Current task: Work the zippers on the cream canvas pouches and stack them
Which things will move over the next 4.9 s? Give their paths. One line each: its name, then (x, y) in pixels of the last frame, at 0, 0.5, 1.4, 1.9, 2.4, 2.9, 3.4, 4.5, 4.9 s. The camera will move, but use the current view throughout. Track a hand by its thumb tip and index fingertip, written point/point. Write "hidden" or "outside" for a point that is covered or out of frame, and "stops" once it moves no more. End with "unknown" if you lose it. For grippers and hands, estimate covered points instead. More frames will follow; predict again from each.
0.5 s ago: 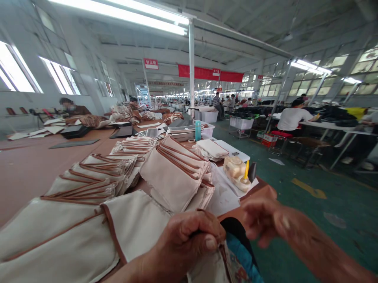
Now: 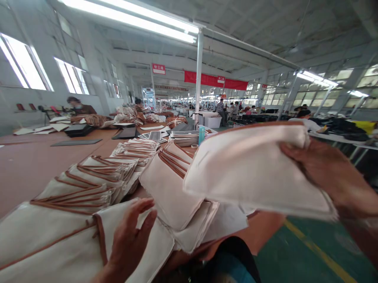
cream canvas pouch with brown zipper: (257, 169) (170, 193) stops
cream canvas pouch with brown zipper: (145, 240) (137, 245) outside outside outside outside outside outside outside
left hand: (152, 218)/(149, 206) (115, 229)/(102, 226) (162, 243)/(167, 256) outside/(177, 271) outside outside (218, 282)/outside outside (223, 271)/outside
right hand: (278, 146)/(270, 148) (212, 160)/(213, 154) outside outside (237, 282)/outside outside/(229, 281) (218, 275)/(223, 279) (241, 269)/outside outside

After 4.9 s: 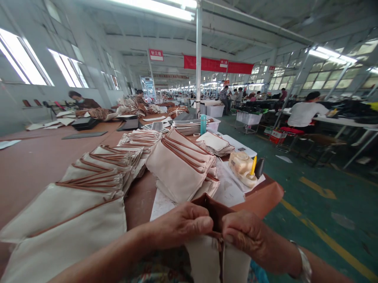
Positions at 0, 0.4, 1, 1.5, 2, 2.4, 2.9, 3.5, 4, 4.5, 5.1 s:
cream canvas pouch with brown zipper: (219, 255) (230, 258) (214, 262) (212, 258) (209, 254) (211, 254) (215, 259) (219, 263) (217, 264) (215, 263) (213, 270)
left hand: (214, 218)/(208, 241) (220, 240)/(206, 243) (204, 265)/(190, 245) (202, 250)/(200, 236) (216, 239)/(211, 233) (213, 228)/(212, 234) (207, 227)/(207, 230) (209, 227)/(210, 232) (226, 241)/(213, 240) (212, 234)/(209, 243) (222, 225)/(216, 249)
right hand: (223, 233)/(236, 248) (236, 213)/(237, 237) (242, 244)/(227, 217) (226, 252)/(238, 242) (220, 226)/(221, 227) (214, 231)/(219, 234) (218, 231)/(220, 234) (218, 235)/(221, 238) (219, 234)/(221, 238) (221, 230)/(216, 235) (232, 254)/(221, 257)

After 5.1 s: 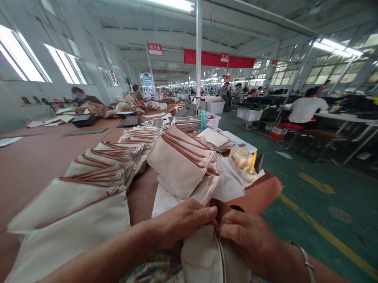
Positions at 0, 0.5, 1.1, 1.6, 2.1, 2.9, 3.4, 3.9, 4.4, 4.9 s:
cream canvas pouch with brown zipper: (174, 167) (174, 167) (174, 167) (174, 167) (174, 167) (174, 167) (174, 167) (174, 173) (174, 177) (174, 180)
cream canvas pouch with brown zipper: (213, 255) (220, 259) (221, 256) (222, 254) (226, 258) (226, 245) (197, 128) (173, 161) (166, 168) (140, 189)
left hand: (221, 215)/(215, 237) (227, 237)/(215, 243) (230, 236)/(218, 239) (208, 225)/(213, 229) (209, 240)/(208, 246) (218, 205)/(204, 222) unknown
right hand: (230, 241)/(220, 244) (235, 220)/(227, 226) (228, 222)/(238, 238) (223, 223)/(220, 235) (218, 230)/(220, 240) (238, 202)/(227, 187) (225, 126)/(223, 131) (220, 129)/(221, 128) (178, 159)/(176, 157) (177, 168)/(176, 165)

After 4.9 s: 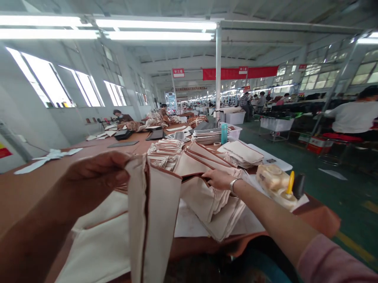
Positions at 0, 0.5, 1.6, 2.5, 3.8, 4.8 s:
cream canvas pouch with brown zipper: (200, 197) (192, 202) (198, 192) stops
cream canvas pouch with brown zipper: (171, 206) outside (236, 273) (233, 268) (238, 274) outside
right hand: (202, 184)/(200, 180) (198, 172)/(195, 169) (248, 252)/(243, 256) (245, 244)/(245, 254) (259, 261)/(251, 266) (261, 265)/(268, 282)

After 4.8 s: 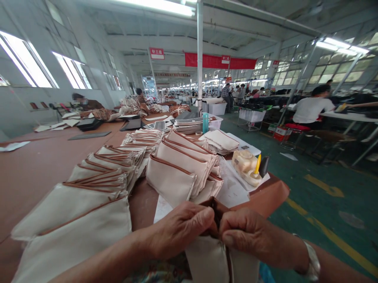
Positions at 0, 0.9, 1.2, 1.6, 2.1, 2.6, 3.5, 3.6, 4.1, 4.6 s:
cream canvas pouch with brown zipper: (220, 259) (226, 257) (231, 261) (226, 262) (261, 254) (209, 270) (217, 254) (219, 252) (224, 252) (226, 255)
left hand: (214, 213)/(211, 243) (207, 232)/(209, 238) (207, 235)/(208, 241) (210, 226)/(213, 230) (217, 245)/(203, 239) (223, 228)/(199, 238) (214, 242)/(215, 243) (212, 236)/(214, 240) (211, 229)/(211, 234) (208, 231)/(210, 235)
right hand: (225, 238)/(231, 252) (223, 229)/(209, 234) (221, 233)/(213, 242) (223, 236)/(224, 248) (268, 200)/(270, 212) (237, 274)/(242, 271) (221, 228)/(225, 238) (219, 225)/(225, 233) (220, 230)/(220, 231) (220, 230)/(217, 234)

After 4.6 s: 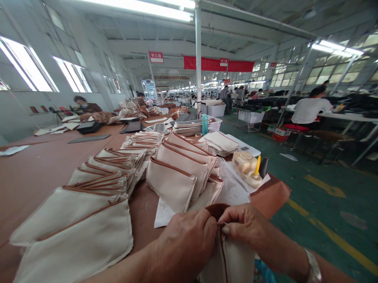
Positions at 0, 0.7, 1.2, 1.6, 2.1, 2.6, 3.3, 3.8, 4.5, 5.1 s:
cream canvas pouch with brown zipper: (227, 257) (227, 263) (214, 265) (231, 269) (227, 271) (235, 278) (231, 280) (226, 279) (237, 280) (235, 275)
left hand: (208, 233)/(211, 237) (212, 235)/(217, 239) (204, 218)/(206, 225) (215, 239)/(217, 244) (214, 225)/(213, 238) (217, 246)/(217, 253) (212, 251)/(218, 254) (232, 246)/(216, 263) (234, 255)/(219, 262) (234, 252)/(219, 263)
right hand: (221, 232)/(218, 236) (229, 240)/(226, 242) (230, 252)/(229, 255) (229, 244)/(229, 248) (232, 255)/(233, 259) (231, 250)/(233, 255) (236, 254)/(230, 258) (234, 263)/(222, 261) (234, 252)/(244, 263) (237, 243)/(241, 251)

